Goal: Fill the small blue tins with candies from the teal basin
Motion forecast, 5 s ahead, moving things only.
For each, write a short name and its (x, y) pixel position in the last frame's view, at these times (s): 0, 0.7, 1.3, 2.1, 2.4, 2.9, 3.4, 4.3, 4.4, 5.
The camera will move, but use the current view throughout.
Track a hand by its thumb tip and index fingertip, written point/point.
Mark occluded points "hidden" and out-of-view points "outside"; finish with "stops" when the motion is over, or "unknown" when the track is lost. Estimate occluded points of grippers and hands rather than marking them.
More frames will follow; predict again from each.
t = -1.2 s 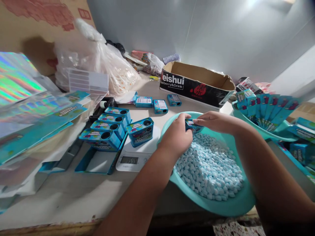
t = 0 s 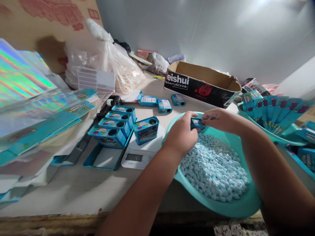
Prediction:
small blue candy tin: (197, 125) (207, 123) (201, 121) (187, 103) (164, 106) (163, 113) (172, 100) (201, 94) (200, 95) (196, 101)
small blue candy tin: (146, 130) (146, 130) (146, 130) (147, 129) (133, 132) (167, 136) (173, 137) (154, 131) stops
left hand: (194, 128)/(199, 116) (203, 126)/(216, 126) (201, 119)/(203, 113) (146, 134)/(141, 122) (135, 141)/(130, 122) (164, 147)/(181, 142) (169, 148)/(185, 144) (150, 133)/(154, 123) (149, 133)/(154, 123) (135, 128)/(146, 129)
right hand: (201, 122)/(203, 125) (201, 120)/(197, 114) (208, 110)/(200, 108) (187, 100)/(191, 87) (164, 104)/(170, 97) (161, 119)/(165, 115) (171, 100)/(176, 98) (200, 92)/(205, 83) (199, 92)/(204, 83) (195, 98)/(204, 98)

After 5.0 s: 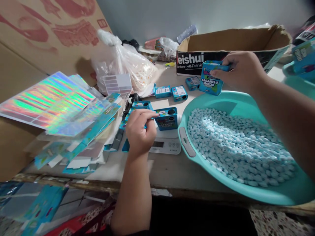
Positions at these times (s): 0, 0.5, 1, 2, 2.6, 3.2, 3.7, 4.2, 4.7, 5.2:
left hand: (149, 118)/(159, 117) (146, 118)/(155, 121) (216, 144)/(217, 142) (214, 146)/(215, 151) (173, 111)/(177, 111) (172, 107)/(177, 104) (170, 111)/(171, 113) (209, 146)/(208, 144) (211, 150)/(211, 154) (212, 152)/(211, 155)
right hand: (211, 74)/(223, 71) (209, 76)/(221, 78) (208, 76)/(221, 78) (208, 76)/(221, 77) (207, 76)/(221, 77) (208, 76)/(225, 76) (208, 76)/(224, 77) (208, 75)/(224, 76) (208, 76)/(221, 77) (208, 76)/(221, 77)

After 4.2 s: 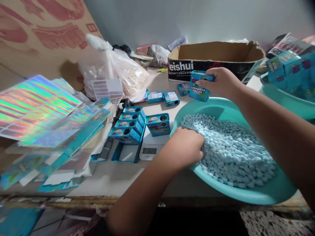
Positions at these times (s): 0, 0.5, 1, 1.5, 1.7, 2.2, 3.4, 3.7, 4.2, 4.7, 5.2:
left hand: (201, 152)/(200, 150) (203, 156)/(203, 159) (204, 158)/(203, 160) (204, 158)/(204, 160) (203, 158)/(204, 161) (203, 150)/(204, 154) (154, 109)/(159, 108) (147, 106)/(154, 104) (147, 107)/(153, 104) (153, 109)/(156, 108) (160, 110)/(163, 107)

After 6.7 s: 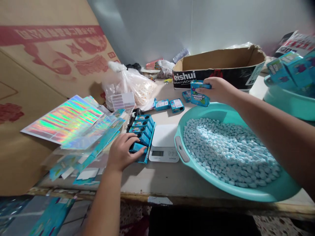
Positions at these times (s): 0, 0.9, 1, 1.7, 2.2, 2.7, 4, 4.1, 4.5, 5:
small blue candy tin: (200, 94) (199, 95) (198, 96) (151, 117) (160, 127) stops
small blue candy tin: (138, 148) hidden hidden (130, 146) stops
left hand: (143, 147)/(139, 143) (154, 140)/(147, 122) (157, 128)/(145, 112) (158, 116)/(147, 114) (155, 115)/(152, 113) (152, 114)/(154, 119) (151, 115)/(153, 120) (150, 115)/(153, 118) (140, 116)/(145, 116) (153, 131)/(155, 140)
right hand: (196, 91)/(206, 93) (195, 91)/(207, 93) (193, 93)/(204, 94) (176, 116)/(173, 110) (177, 117)/(181, 119) (180, 122)/(181, 119) (184, 130)/(180, 118) stops

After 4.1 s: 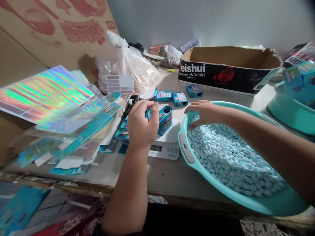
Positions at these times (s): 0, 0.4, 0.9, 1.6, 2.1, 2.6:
small blue candy tin: (164, 120) (164, 120) (164, 120) (165, 114) (137, 147) (129, 153)
left hand: (156, 104)/(158, 109) (147, 103)/(151, 104) (157, 123)/(157, 134) (175, 119)/(168, 105) (130, 157)/(148, 140) (112, 159)/(135, 151)

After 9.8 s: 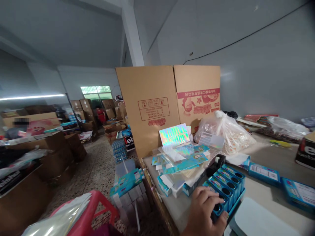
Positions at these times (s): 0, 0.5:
left hand: (227, 216)/(225, 202) (220, 217)/(223, 208)

